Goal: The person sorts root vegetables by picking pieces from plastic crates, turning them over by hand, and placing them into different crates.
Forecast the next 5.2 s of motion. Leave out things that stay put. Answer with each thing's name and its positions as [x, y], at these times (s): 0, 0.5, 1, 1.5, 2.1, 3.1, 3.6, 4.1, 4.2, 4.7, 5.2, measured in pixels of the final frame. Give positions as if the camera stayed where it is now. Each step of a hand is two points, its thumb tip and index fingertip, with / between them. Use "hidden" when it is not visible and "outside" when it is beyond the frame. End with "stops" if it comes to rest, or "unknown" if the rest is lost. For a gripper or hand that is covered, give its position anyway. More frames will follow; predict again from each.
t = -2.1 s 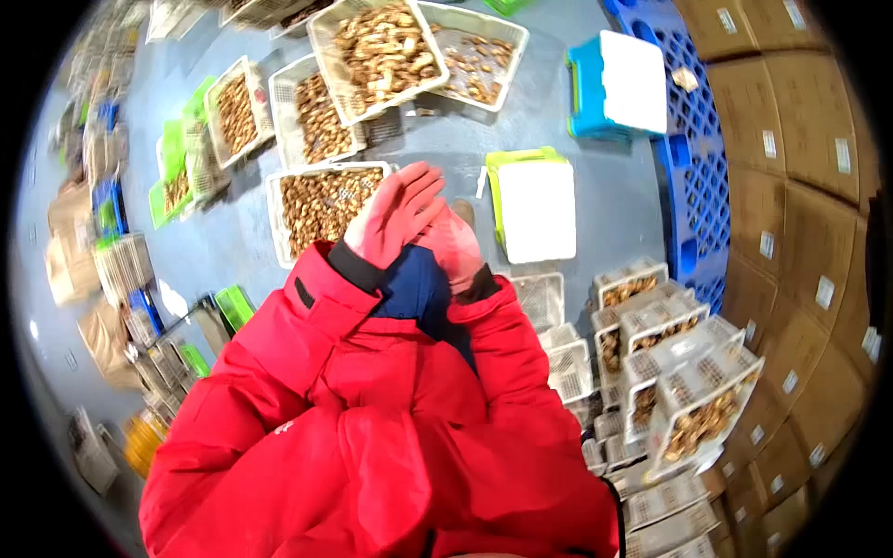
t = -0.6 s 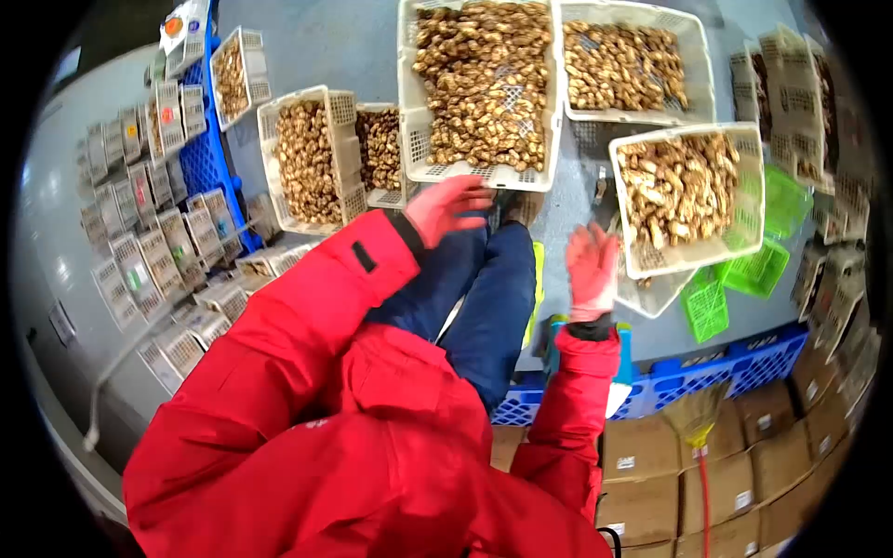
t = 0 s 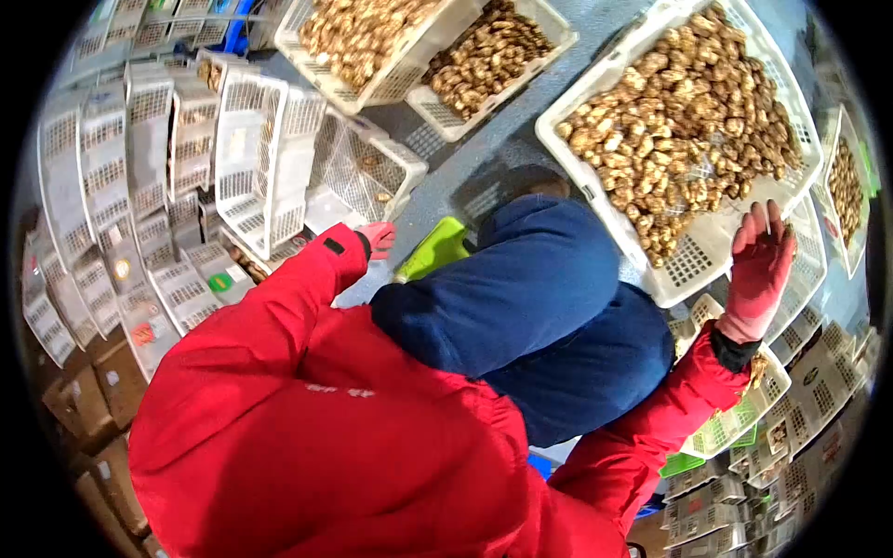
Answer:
brown root vegetable piece: hidden [297, 242] [297, 242] [297, 242] hidden [202, 287] [241, 275] [330, 207] hidden hidden hidden
left hand: [392, 224]/[393, 230] [332, 203]/[334, 195] [377, 217]/[378, 213] [332, 249]/[331, 246] [330, 231]/[324, 232] [269, 276]/[269, 266] [270, 239]/[283, 215] [327, 184]/[342, 180] [340, 186]/[355, 186] [602, 76]/[621, 92] [651, 111]/[641, 114]
right hand: [790, 243]/[769, 205] [743, 432]/[755, 405] [742, 429]/[744, 398] [735, 419]/[738, 386] [734, 497]/[750, 463] [261, 272]/[282, 232] [276, 235]/[288, 222] [650, 269]/[649, 202] [765, 303]/[762, 276] [724, 180]/[715, 170] [699, 136]/[689, 135]

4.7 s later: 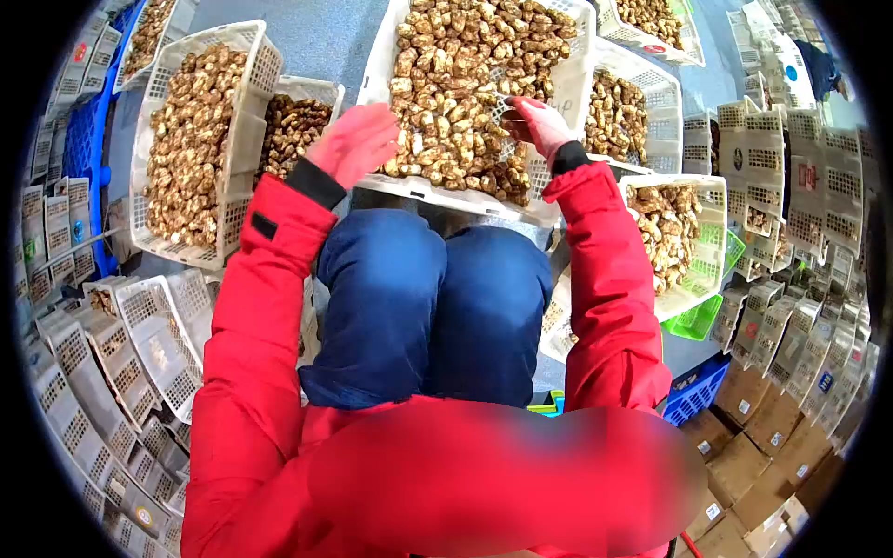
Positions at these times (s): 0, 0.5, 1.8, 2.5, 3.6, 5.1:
handful of brown root vegetables: hidden [452, 127] [413, 77] [420, 84] [408, 84] [344, 127]
left hand: [358, 109]/[385, 108] [423, 101]/[423, 110] [373, 67]/[407, 49] [372, 70]/[411, 50] [362, 70]/[393, 52] [341, 135]/[347, 111]
right hand: [517, 99]/[507, 98] [479, 86]/[473, 92] [437, 97]/[437, 76] [477, 75]/[471, 63] [514, 80]/[494, 72] [350, 147]/[340, 96]

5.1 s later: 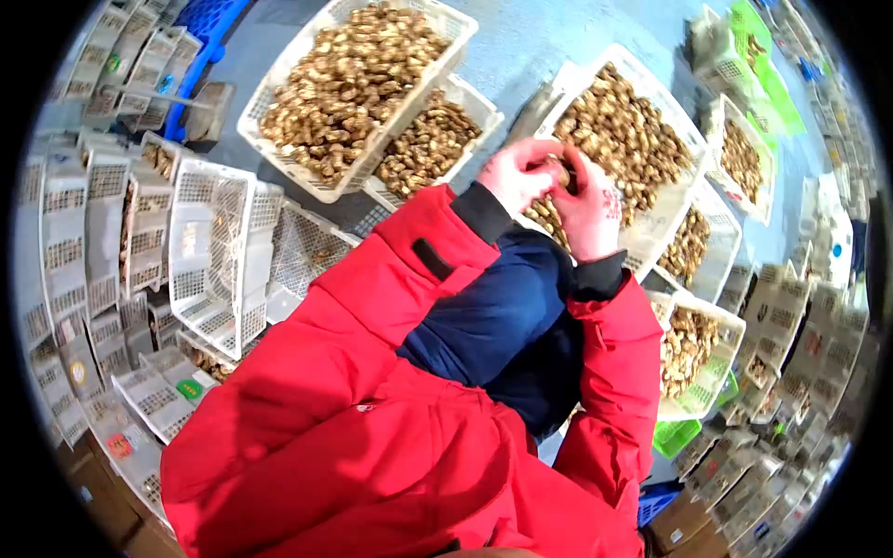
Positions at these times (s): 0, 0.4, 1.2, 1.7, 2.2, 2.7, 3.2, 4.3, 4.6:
handful of brown root vegetables: hidden hidden hidden hidden [586, 158] [589, 170] [604, 178] [596, 174] [596, 176]
left hand: [554, 173]/[558, 156] [523, 113]/[551, 118] [488, 117]/[538, 124] [301, 247]/[312, 249] [579, 141]/[560, 136] [581, 143]/[594, 151] [586, 139]/[616, 154] [582, 143]/[613, 157] [580, 145]/[611, 159]
right hand: [552, 184]/[566, 145] [600, 181]/[607, 148] [623, 173]/[605, 161] [637, 206]/[630, 202] [609, 150]/[619, 151] [631, 161]/[609, 154] [629, 204]/[634, 182] [597, 194]/[606, 168] [623, 181]/[633, 158]

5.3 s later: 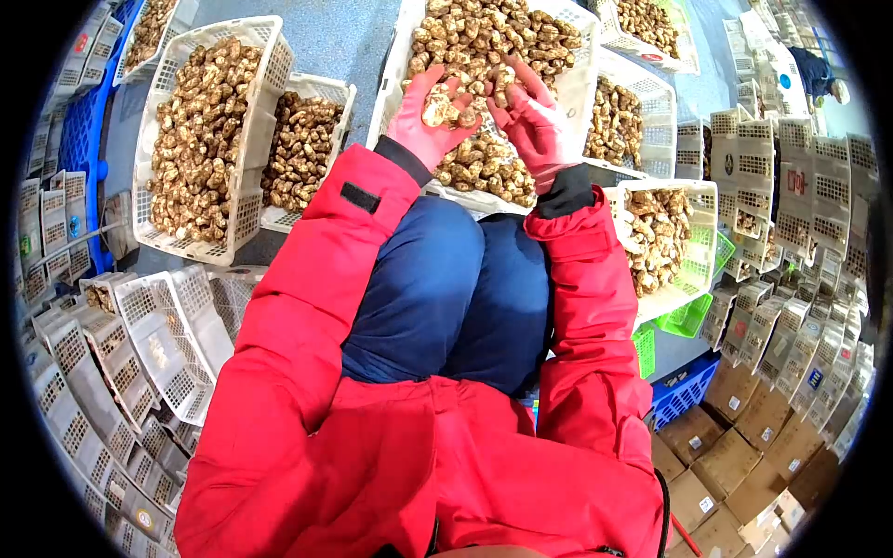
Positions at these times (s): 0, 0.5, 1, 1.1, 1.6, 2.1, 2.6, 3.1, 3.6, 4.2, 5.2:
handful of brown root vegetables: [448, 107] [447, 106] [445, 103] [441, 105] [422, 96] [210, 157] hidden hidden hidden hidden hidden
pale root vegetable piece: hidden hidden hidden hidden [483, 79] [599, 325] [639, 308] [457, 113] [465, 115] [499, 109] [347, 135]
left hand: [419, 75]/[442, 69] [415, 80]/[445, 70] [427, 89]/[437, 67] [426, 86]/[437, 64] [409, 78]/[415, 66] [169, 143]/[195, 127] [305, 111]/[342, 95] [431, 126]/[455, 135] [451, 154]/[447, 109] [382, 138]/[394, 122] [358, 144]/[355, 146]
right hand: [518, 90]/[511, 63] [511, 96]/[506, 62] [488, 95]/[477, 70] [446, 109]/[450, 85] [505, 87]/[490, 73] [597, 320]/[606, 311] [646, 314]/[652, 286] [476, 114]/[458, 66] [475, 126]/[469, 74] [510, 108]/[510, 79] [475, 98]/[454, 93]

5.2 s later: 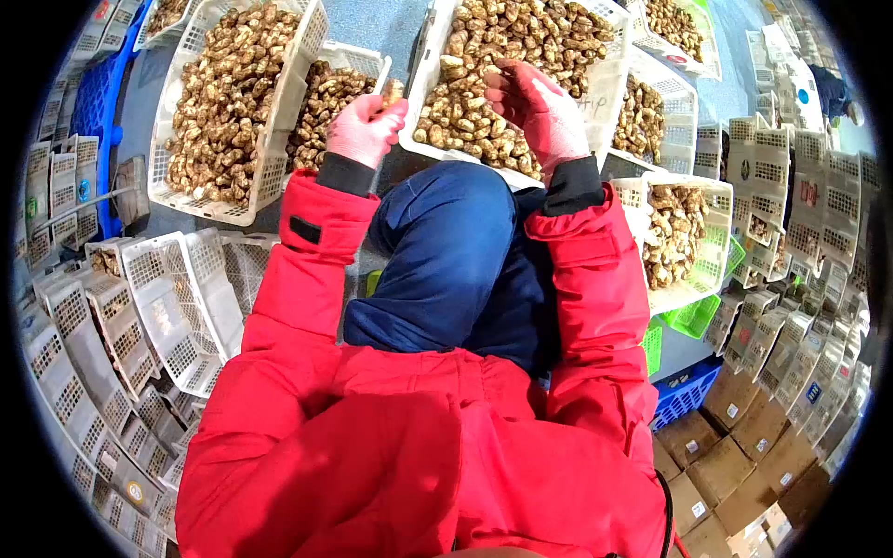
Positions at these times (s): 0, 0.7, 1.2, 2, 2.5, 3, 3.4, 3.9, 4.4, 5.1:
handful of brown root vegetables: hidden [490, 84] [483, 82] [511, 72] [493, 65] [487, 71] [483, 62] [486, 63] [475, 64] [412, 85]
left hand: [403, 104]/[398, 107] [469, 67]/[459, 70] [472, 61]/[496, 69] [468, 45]/[515, 38] [459, 49]/[500, 44] [451, 48]/[497, 32] [441, 48]/[487, 31] [452, 41]/[500, 27] [445, 45]/[485, 31] [390, 58]/[438, 43]
right hand: [527, 69]/[505, 63] [518, 73]/[526, 61] [508, 66]/[493, 65] [549, 80]/[556, 61] [524, 83]/[524, 52] [546, 79]/[549, 60] [539, 88]/[540, 64] [539, 67]/[536, 53] [581, 73]/[560, 49] [434, 88]/[412, 51]

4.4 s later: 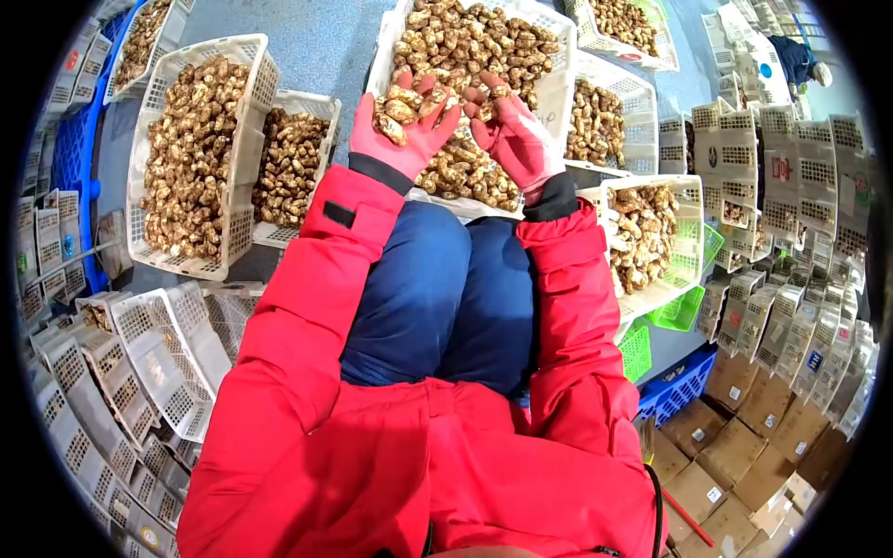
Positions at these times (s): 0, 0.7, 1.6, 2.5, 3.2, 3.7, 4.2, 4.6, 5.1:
handful of brown root vegetables: [405, 109] [345, 142] [334, 150] hidden hidden hidden hidden hidden hidden
handful of brown root vegetables: hidden hidden hidden [450, 160] [437, 115] [436, 113] [432, 120] stops
left hand: [375, 93]/[410, 74] [321, 117]/[366, 94] [287, 139]/[323, 107] [436, 139]/[433, 140] [405, 79]/[448, 83] [399, 92]/[436, 74] stops
right hand: [509, 101]/[489, 78] [364, 143]/[338, 110] [296, 19]/outside [463, 136]/[468, 133] [483, 115]/[474, 92] [447, 139]/[460, 89] [444, 132]/[457, 95] [460, 112]/[465, 78] [462, 109]/[462, 82]

